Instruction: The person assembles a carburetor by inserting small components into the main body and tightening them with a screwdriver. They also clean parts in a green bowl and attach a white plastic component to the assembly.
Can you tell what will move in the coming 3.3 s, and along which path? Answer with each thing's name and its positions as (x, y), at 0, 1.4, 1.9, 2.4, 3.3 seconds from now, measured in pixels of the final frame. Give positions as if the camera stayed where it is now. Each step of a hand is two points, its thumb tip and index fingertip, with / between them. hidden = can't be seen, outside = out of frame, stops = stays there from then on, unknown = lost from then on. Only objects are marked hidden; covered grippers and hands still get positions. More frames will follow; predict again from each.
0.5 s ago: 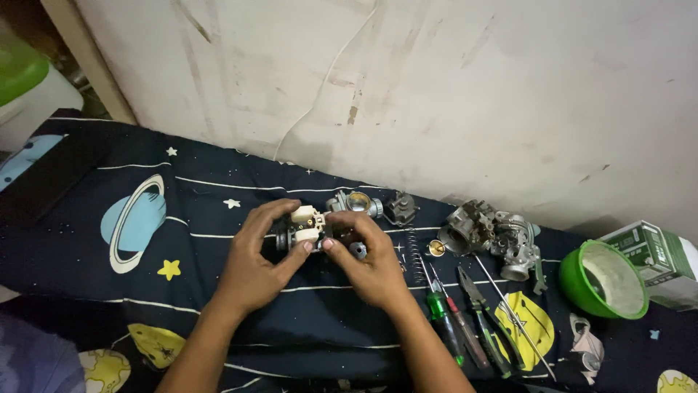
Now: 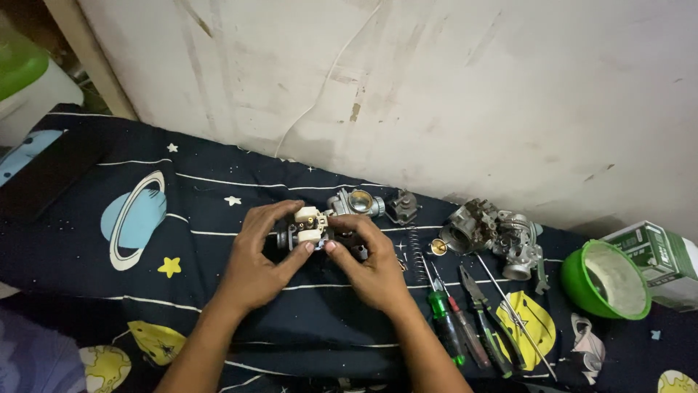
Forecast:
left hand: (310, 246)/(299, 208) (308, 249)/(300, 209) (309, 253)/(301, 206) (355, 260)/(351, 225) (381, 288)/(390, 255)
right hand: (325, 244)/(328, 222) (324, 246)/(325, 225) (329, 247)/(332, 226) (378, 237)/(376, 225) (408, 275)/(417, 269)

